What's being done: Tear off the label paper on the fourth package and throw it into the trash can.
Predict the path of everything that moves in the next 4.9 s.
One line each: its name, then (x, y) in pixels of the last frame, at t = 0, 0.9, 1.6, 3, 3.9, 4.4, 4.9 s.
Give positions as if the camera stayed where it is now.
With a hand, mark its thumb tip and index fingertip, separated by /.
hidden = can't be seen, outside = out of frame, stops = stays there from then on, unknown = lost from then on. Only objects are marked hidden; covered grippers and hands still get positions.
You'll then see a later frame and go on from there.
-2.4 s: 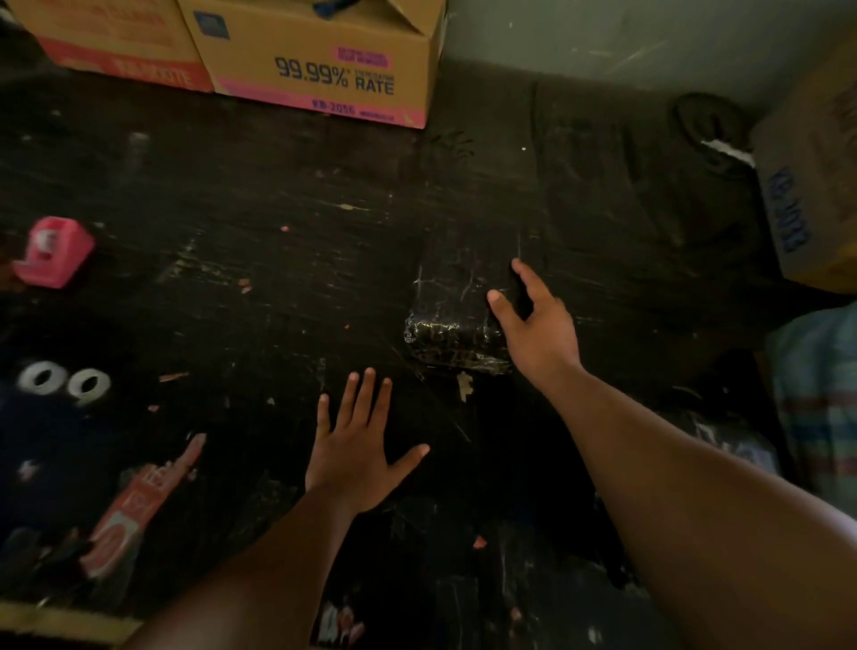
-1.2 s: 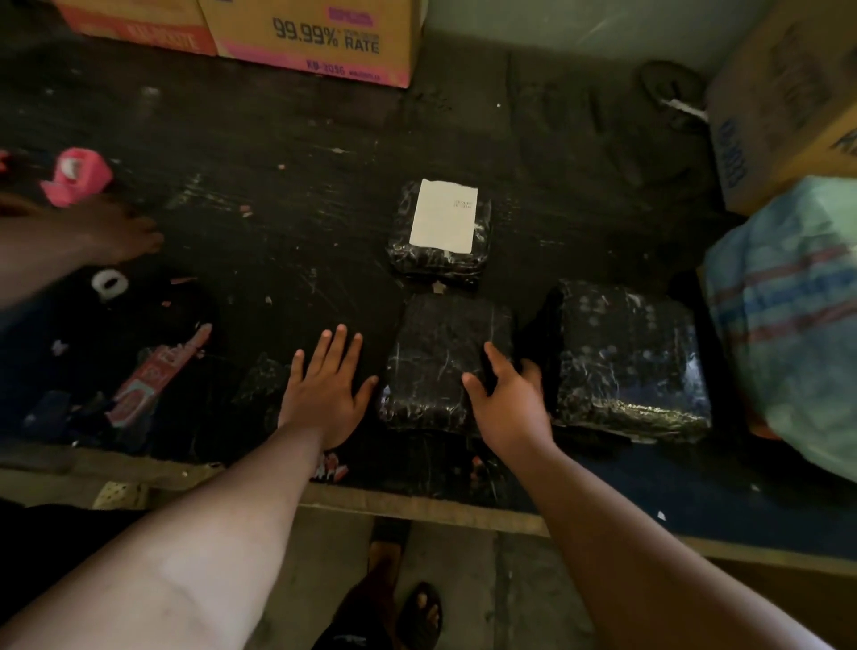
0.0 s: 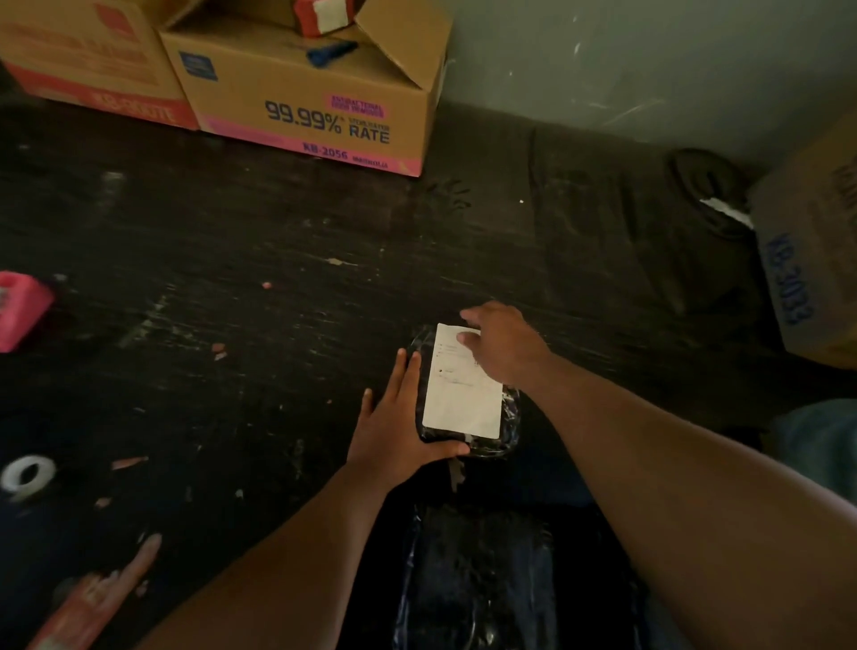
white paper label: (465, 382) (464, 381) (465, 379) (464, 387) (467, 400) (482, 417) (561, 373)
right hand: (462, 332)/(462, 309) (463, 326)/(457, 309) (482, 338)/(473, 319) (468, 345)/(461, 341) (487, 355)/(468, 337) (502, 365)/(491, 358) (596, 307)/(580, 300)

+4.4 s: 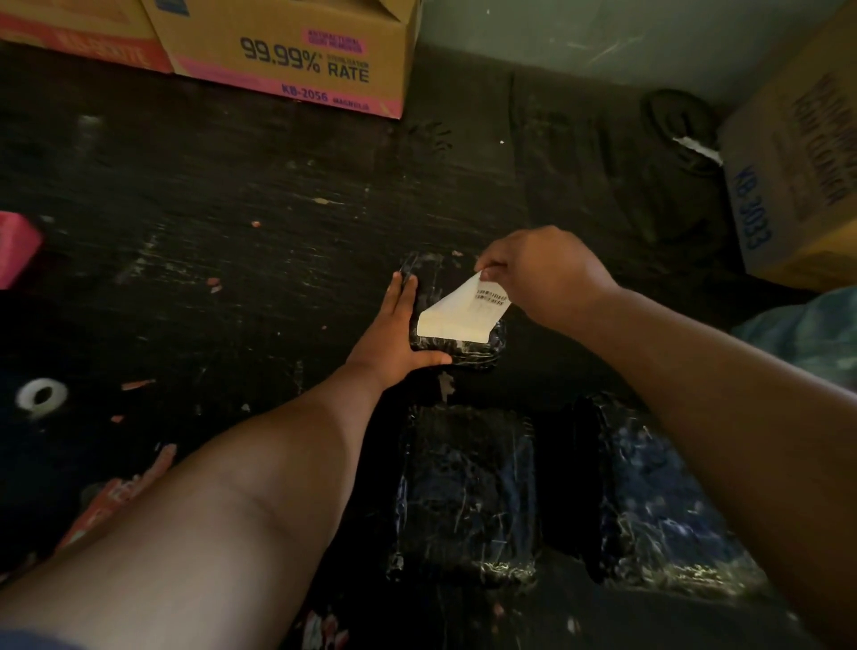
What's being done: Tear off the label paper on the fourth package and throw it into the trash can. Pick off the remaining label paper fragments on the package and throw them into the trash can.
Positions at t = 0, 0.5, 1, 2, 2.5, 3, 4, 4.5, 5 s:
white paper label: (467, 312) (534, 256) (618, 265) outside outside outside hidden hidden hidden
left hand: (448, 360)/(410, 274) (448, 364)/(411, 275) (441, 361)/(416, 276) outside outside outside (609, 326)/(558, 287) (454, 349)/(434, 297) (443, 327)/(442, 290)
right hand: (485, 266)/(475, 264) (567, 198)/(554, 197) (665, 217)/(642, 177) outside outside outside (703, 374)/(690, 330) (480, 352)/(471, 343) (465, 345)/(459, 332)

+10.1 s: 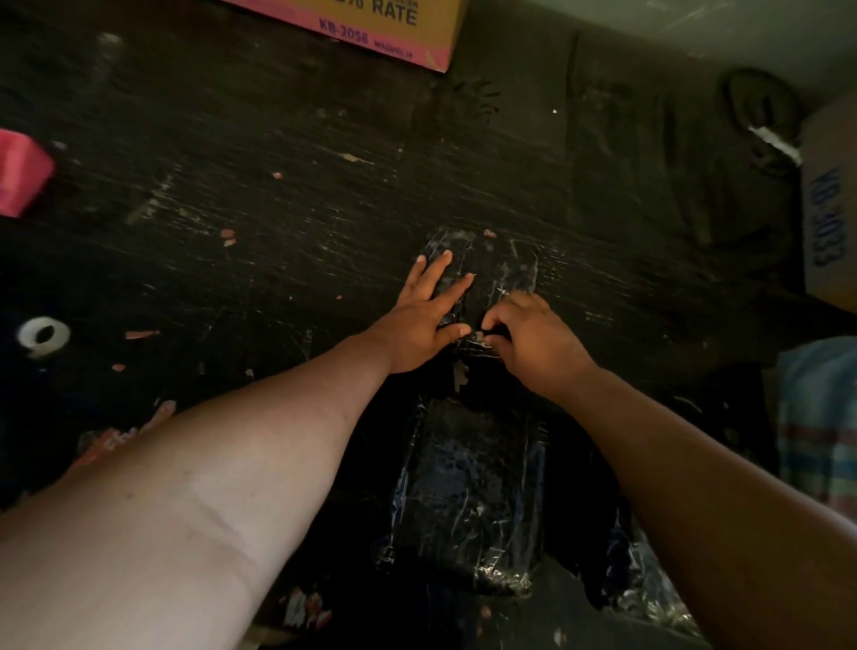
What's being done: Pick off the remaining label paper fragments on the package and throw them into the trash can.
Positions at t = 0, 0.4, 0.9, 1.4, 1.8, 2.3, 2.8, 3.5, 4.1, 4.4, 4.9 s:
left hand: (463, 327)/(467, 275) (463, 327)/(467, 275) (464, 327)/(468, 274) (466, 329)/(468, 275) (471, 348)/(469, 275) (481, 310)/(467, 276) (486, 305)/(479, 257) stops

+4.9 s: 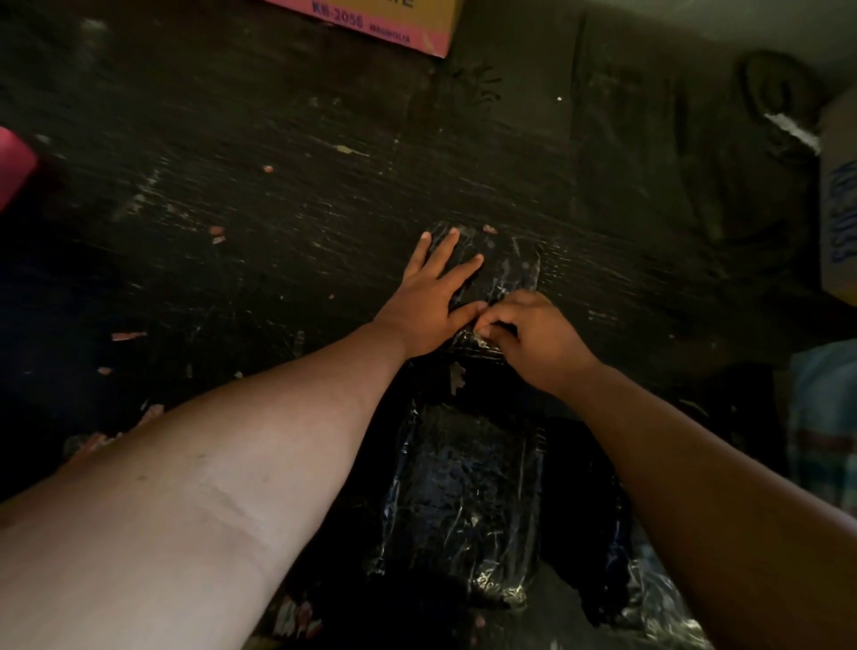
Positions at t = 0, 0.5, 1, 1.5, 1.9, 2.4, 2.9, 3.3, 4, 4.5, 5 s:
right hand: (486, 331)/(479, 331) (488, 329)/(480, 329) (482, 328)/(479, 329) (478, 334)/(477, 329) (477, 333)/(481, 331) (478, 332)/(480, 328) (483, 341)/(487, 338) (475, 332)/(478, 327) (479, 340)/(481, 334) (478, 334)/(484, 331) (482, 350)/(486, 345)

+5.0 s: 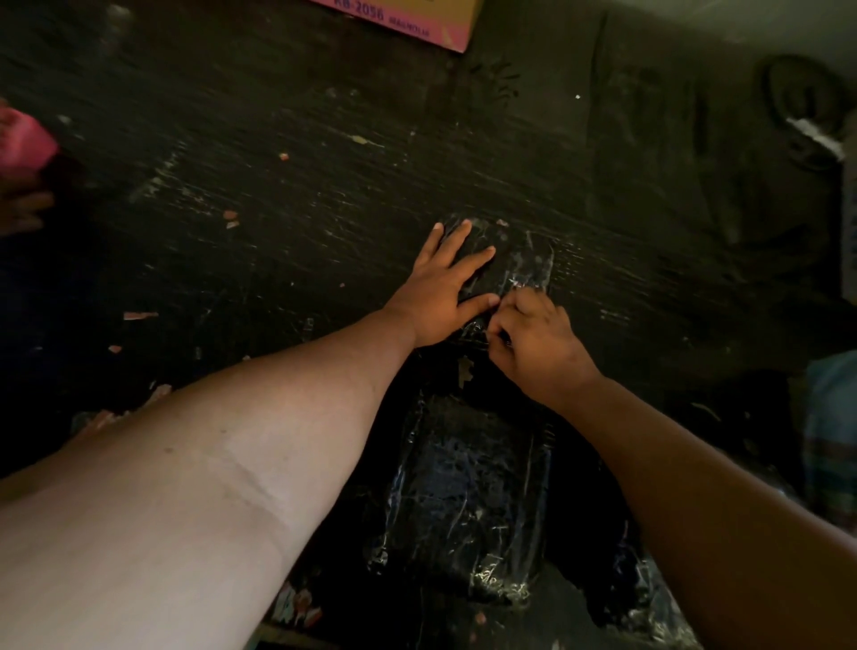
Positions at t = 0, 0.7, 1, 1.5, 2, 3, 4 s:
tiny white label fragment: (490, 331) (521, 334) (631, 347) outside outside outside outside
left hand: (493, 296)/(488, 246) (493, 298)/(489, 248) (501, 299)/(491, 250) outside outside outside outside
right hand: (492, 343)/(496, 339) (519, 341)/(522, 336) (626, 354)/(643, 351) outside outside outside outside

